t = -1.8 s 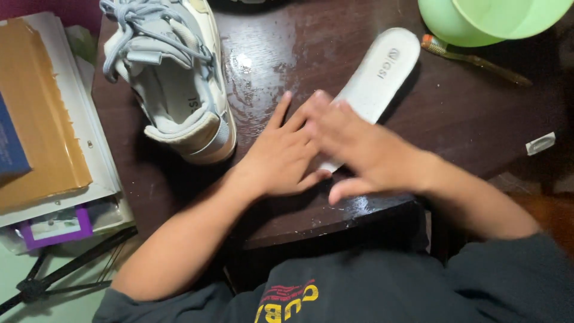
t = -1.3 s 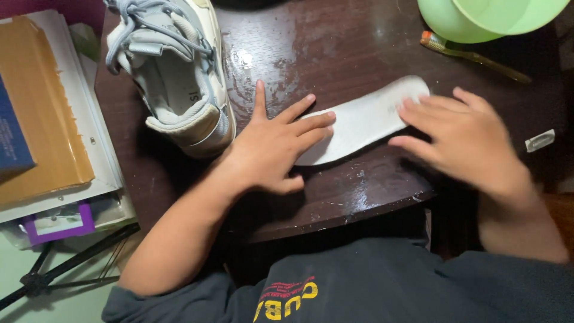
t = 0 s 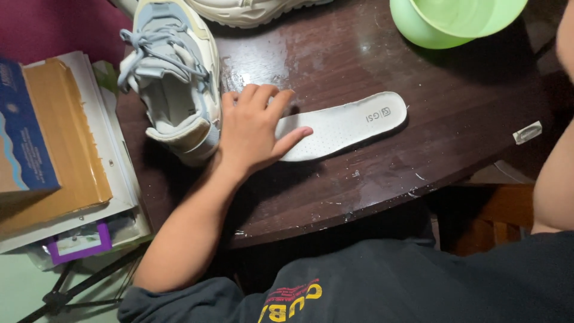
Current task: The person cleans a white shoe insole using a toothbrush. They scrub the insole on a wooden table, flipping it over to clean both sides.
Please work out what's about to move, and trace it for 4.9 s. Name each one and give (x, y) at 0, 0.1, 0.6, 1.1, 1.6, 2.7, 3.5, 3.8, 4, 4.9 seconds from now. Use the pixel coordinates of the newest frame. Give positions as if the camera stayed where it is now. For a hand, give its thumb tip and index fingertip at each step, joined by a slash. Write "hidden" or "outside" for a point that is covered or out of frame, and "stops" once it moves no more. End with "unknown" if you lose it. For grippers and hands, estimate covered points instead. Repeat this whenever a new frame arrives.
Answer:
white shoe insole: (334, 128) (331, 127) (342, 144) (347, 136) (345, 138) stops
yellow toothbrush with orange tip: hidden hidden (437, 107) (378, 139) (358, 157) (372, 114) (347, 121) (350, 117) (330, 136) (331, 145)
left hand: (312, 134)/(291, 98) (313, 153)/(293, 111) (315, 164)/(310, 136) (328, 168)/(329, 127) (325, 170)/(326, 129) (324, 168)/(322, 131) (323, 170)/(324, 131) (323, 169)/(324, 131) (324, 170)/(325, 130) (324, 169)/(327, 127)

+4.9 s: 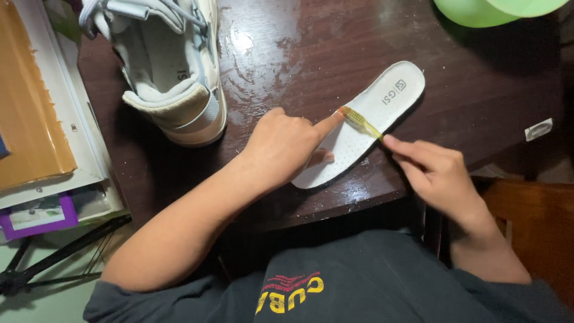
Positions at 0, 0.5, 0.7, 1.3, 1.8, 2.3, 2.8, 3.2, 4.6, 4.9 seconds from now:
white shoe insole: (361, 126) (361, 124) (361, 125) (366, 133) (371, 138) (365, 148) (343, 131) (363, 106) (359, 97) (360, 95)
yellow toothbrush with orange tip: (384, 139) (421, 103) (428, 102) (414, 129) (437, 115) (437, 112) (435, 129) (395, 139) hidden (415, 119)
left hand: (333, 156)/(341, 109) (334, 156)/(338, 112) (334, 157)/(338, 112) (334, 184)/(341, 134) (346, 196)/(337, 150) (345, 201)/(361, 142) (314, 137)/(319, 99) (324, 133)/(313, 110) (338, 153)/(323, 101) (345, 153)/(321, 104)
right hand: (408, 152)/(395, 134) (429, 123)/(426, 103) (435, 119)/(433, 100) (429, 148)/(418, 128) (445, 129)/(442, 111) (440, 135)/(438, 118) (442, 149)/(433, 134) (413, 154)/(401, 135) unknown

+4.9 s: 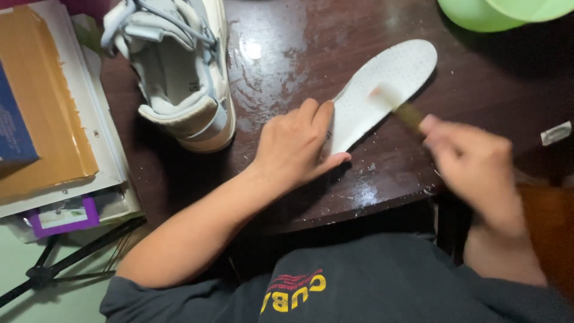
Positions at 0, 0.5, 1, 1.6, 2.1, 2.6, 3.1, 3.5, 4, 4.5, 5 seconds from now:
white shoe insole: (363, 101) (363, 103) (363, 103) (363, 99) (364, 98) (368, 98) (375, 98) (372, 134) (387, 134) (382, 129) (377, 124)
yellow toothbrush with orange tip: (421, 125) (408, 143) (421, 113) (398, 107) (408, 96) (407, 94) (401, 94) (388, 120) (414, 118) (388, 168) (462, 113)
left hand: (349, 159)/(325, 111) (352, 161)/(324, 111) (353, 161)/(325, 108) (353, 162)/(325, 107) (351, 162)/(313, 118) (354, 161)/(314, 123) (347, 147)/(318, 124) (331, 180)/(314, 165) (336, 186)/(320, 175) (346, 188)/(323, 180) (353, 185)/(323, 186)
right hand: (432, 146)/(421, 130) (425, 151)/(417, 134) (433, 127)/(429, 110) (419, 116)/(409, 105) (414, 121)/(404, 105) (414, 113)/(405, 100) (407, 105)/(401, 92) (396, 129)/(389, 116) (417, 131)/(410, 115) (424, 170)/(401, 155) (462, 131)/(458, 114)

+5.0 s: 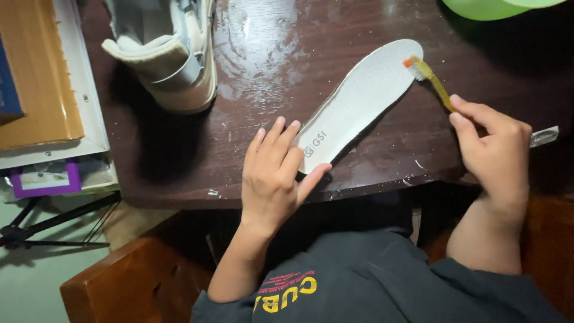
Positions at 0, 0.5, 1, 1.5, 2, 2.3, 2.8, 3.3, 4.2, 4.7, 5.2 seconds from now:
white shoe insole: (359, 101) (363, 98) (362, 98) (359, 99) (362, 101) (362, 101) (360, 109) (360, 111) (357, 114) (365, 115) (366, 116)
yellow toothbrush with orange tip: (449, 104) (419, 125) (404, 126) (436, 107) (404, 142) (400, 146) (364, 148) (392, 131) (410, 113) (369, 116) (363, 101)
left hand: (329, 163)/(298, 161) (328, 162)/(309, 132) (327, 163)/(310, 137) (328, 163)/(310, 138) (328, 165)/(308, 138) (327, 163)/(308, 137) (321, 164)/(308, 136) (321, 168)/(307, 136) (313, 162)/(293, 161) (323, 162)/(292, 129) (326, 163)/(294, 134)
right hand: (448, 122)/(446, 105) (430, 136)/(427, 119) (422, 136)/(416, 125) (436, 128)/(430, 116) (422, 158)/(408, 140) (412, 158)/(403, 141) (412, 147)/(376, 135) (413, 134)/(395, 128) (415, 113)/(404, 109) (380, 119)/(365, 114) (375, 105)/(362, 100)

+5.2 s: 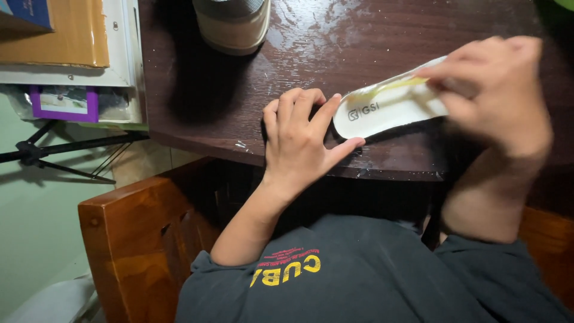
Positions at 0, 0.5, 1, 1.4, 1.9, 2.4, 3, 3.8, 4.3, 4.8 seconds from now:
white shoe insole: (420, 95) (419, 95) (423, 94) (429, 81) (430, 79) (424, 94) (419, 89) (426, 89) (423, 92) (421, 86)
yellow toothbrush with orange tip: (414, 81) (418, 79) (430, 72) (425, 79) (466, 64) (429, 79) (405, 96) (398, 115) (414, 97) (390, 118)
left hand: (361, 139)/(336, 100) (361, 140)/(334, 103) (365, 136)/(335, 105) (369, 135)/(336, 107) (371, 137)/(337, 110) (370, 138)/(341, 107) (377, 143)/(351, 107) (373, 141)/(349, 106) stops
right hand: (426, 88)/(413, 80) (428, 85)/(416, 75) (430, 85)/(423, 71) (436, 82)/(435, 70) (473, 73)/(460, 57) (443, 82)/(430, 75) (423, 90)/(415, 85) (424, 98)/(414, 98) (424, 98)/(416, 90) (394, 121)/(384, 111)

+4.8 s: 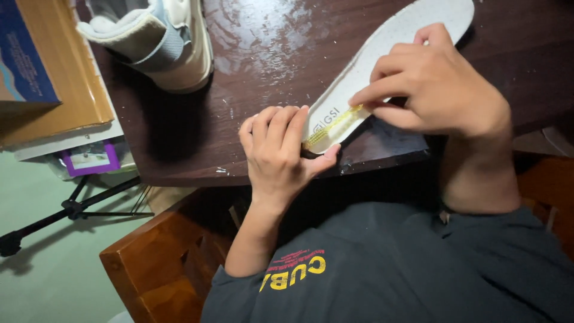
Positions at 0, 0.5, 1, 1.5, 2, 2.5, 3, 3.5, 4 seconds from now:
yellow toothbrush with orange tip: (357, 109) (374, 102) (359, 124) (404, 93) (435, 43) (442, 71) (428, 85) (465, 60) (474, 37)
left hand: (338, 140)/(304, 111) (337, 140)/(304, 112) (336, 140)/(303, 112) (336, 140)/(302, 112) (336, 142)/(301, 115) (347, 149)/(301, 134) (345, 147)/(301, 129) (345, 144)/(304, 125) (343, 143)/(303, 123)
right hand: (362, 110)/(349, 103) (380, 106)/(368, 100) (380, 112)/(371, 109) (410, 92)/(402, 90) (435, 48)/(432, 39) (454, 80)/(446, 71) (447, 87)/(441, 72) (471, 74)/(472, 57) (471, 54)/(470, 37)

